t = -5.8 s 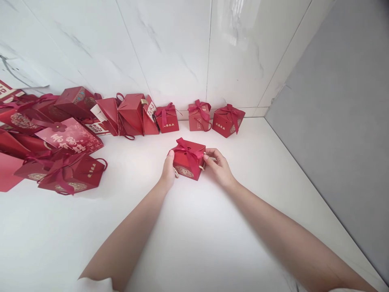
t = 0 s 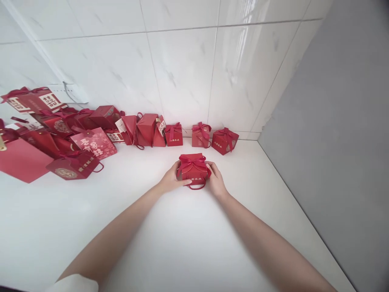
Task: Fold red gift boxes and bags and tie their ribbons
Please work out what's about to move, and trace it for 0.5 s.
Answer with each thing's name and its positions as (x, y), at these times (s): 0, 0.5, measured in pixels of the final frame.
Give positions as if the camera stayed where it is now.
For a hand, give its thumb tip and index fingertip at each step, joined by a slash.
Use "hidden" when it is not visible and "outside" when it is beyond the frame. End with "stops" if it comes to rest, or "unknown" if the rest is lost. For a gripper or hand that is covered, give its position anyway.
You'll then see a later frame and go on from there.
right hand: (207, 163)/(202, 164) (210, 165)/(202, 154)

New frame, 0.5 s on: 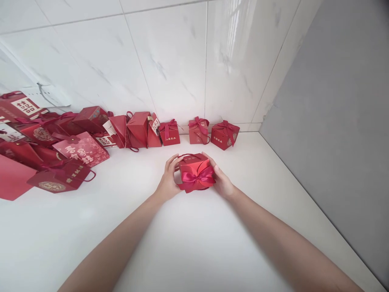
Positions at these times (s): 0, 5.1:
right hand: (212, 164)/(202, 152) (199, 176)/(200, 159)

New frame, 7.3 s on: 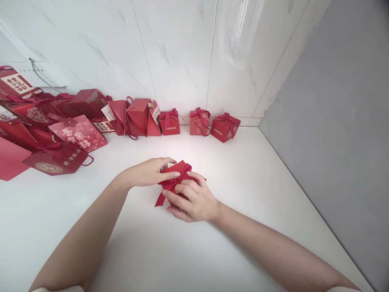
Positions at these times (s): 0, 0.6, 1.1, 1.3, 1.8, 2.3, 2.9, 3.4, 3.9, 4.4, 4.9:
red gift box with bow and red cord handles: (179, 178) (183, 174) (186, 173) (186, 172) (186, 172) (186, 172) (186, 172) (184, 176) (183, 175) (183, 177) (182, 181)
left hand: (180, 174)/(178, 167) (181, 170)/(178, 168) (186, 171)/(173, 176) (187, 170)/(180, 174) (186, 171)/(184, 172) (187, 171)/(180, 172) (188, 171)/(183, 172) (188, 170)/(188, 166) (173, 160)/(172, 158) (181, 165)/(177, 159) (186, 172)/(187, 165)
right hand: (170, 207)/(164, 194) (179, 196)/(172, 201) (176, 193)/(168, 196) (173, 194)/(167, 196) (170, 195)/(170, 198) (170, 195)/(173, 202) (171, 196)/(173, 203) (191, 177)/(186, 173) (194, 170)/(187, 161) (197, 167)/(197, 159) (194, 167)/(192, 165)

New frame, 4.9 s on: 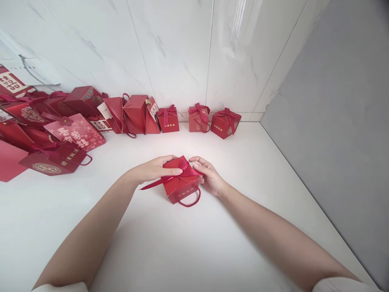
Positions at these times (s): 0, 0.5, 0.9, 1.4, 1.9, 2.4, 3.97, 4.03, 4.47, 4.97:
red gift box with bow and red cord handles: (181, 179) (177, 182) (177, 183) (175, 182) (176, 183) (176, 186) (173, 189) (173, 189) (172, 191) (182, 188)
left hand: (185, 170)/(186, 163) (182, 176)/(186, 163) (182, 177)/(187, 164) (170, 162)/(173, 160) (162, 180)/(161, 176) (177, 181)/(169, 179) (169, 179)/(163, 175) (168, 180)/(163, 175) (171, 182)/(171, 176) (176, 169)/(174, 174)
right hand: (193, 165)/(191, 163) (192, 175)/(194, 172) (194, 177)/(196, 174) (203, 156)/(200, 160) (196, 162)/(190, 166) (189, 175)/(196, 182) (192, 165)/(188, 176) (190, 167)/(187, 179) (185, 178)/(187, 189) unknown

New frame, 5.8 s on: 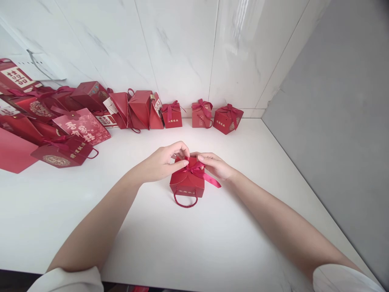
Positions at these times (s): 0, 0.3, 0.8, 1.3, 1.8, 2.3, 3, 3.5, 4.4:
red gift box with bow and red cord handles: (188, 177) (188, 177) (188, 176) (189, 175) (187, 177) (190, 173) (196, 164) (189, 153) (193, 143)
left hand: (187, 162)/(188, 160) (188, 167)/(190, 159) (186, 164)/(184, 162) (183, 166)/(180, 162) (183, 162)/(182, 162) (185, 165)/(188, 146) (192, 177)/(195, 155) (190, 157)/(186, 144) (177, 146)/(184, 145)
right hand: (198, 156)/(185, 159) (198, 156)/(186, 161) (199, 159)/(208, 171) (201, 161)/(208, 172) (201, 157)/(196, 169) (202, 147)/(196, 154) (212, 140)/(201, 148) (200, 155)/(199, 136) (204, 147)/(201, 135)

